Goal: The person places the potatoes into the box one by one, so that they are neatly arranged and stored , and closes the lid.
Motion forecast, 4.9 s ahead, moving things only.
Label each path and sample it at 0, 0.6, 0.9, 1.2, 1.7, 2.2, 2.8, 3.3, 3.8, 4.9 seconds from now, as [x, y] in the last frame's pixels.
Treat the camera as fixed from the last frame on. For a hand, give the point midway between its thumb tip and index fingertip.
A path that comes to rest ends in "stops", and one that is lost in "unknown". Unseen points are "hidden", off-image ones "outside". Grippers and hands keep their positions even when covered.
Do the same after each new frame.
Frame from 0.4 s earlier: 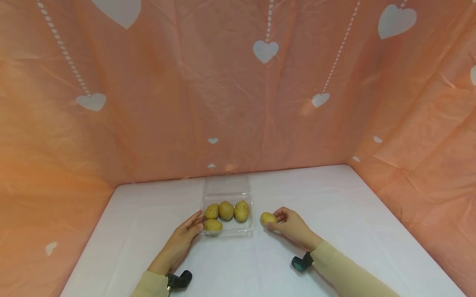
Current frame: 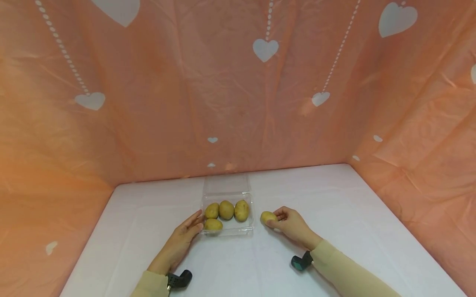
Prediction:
yellow potato: [269, 218] [272, 211] [271, 203] [258, 200] [241, 214] [237, 216] [233, 220] [233, 223] [233, 224] [235, 226]
right hand: [267, 221] [271, 213] [269, 207] [257, 203] [239, 215] [234, 219] [231, 220] [230, 224] [230, 222] [246, 190]

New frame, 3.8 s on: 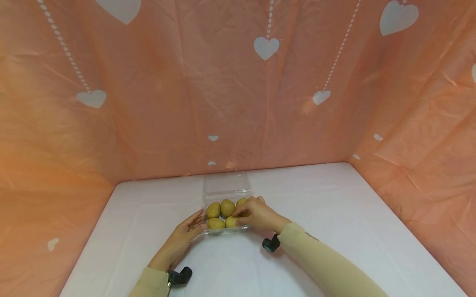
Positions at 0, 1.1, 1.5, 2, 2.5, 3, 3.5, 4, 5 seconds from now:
left hand: [202, 218] [200, 200] [202, 200] [203, 201] [204, 201] [201, 196] [198, 193] [197, 199] [200, 218]
right hand: [230, 220] [246, 189] [246, 190] [247, 190] [248, 190] [249, 183] [254, 181] [254, 192] [254, 214]

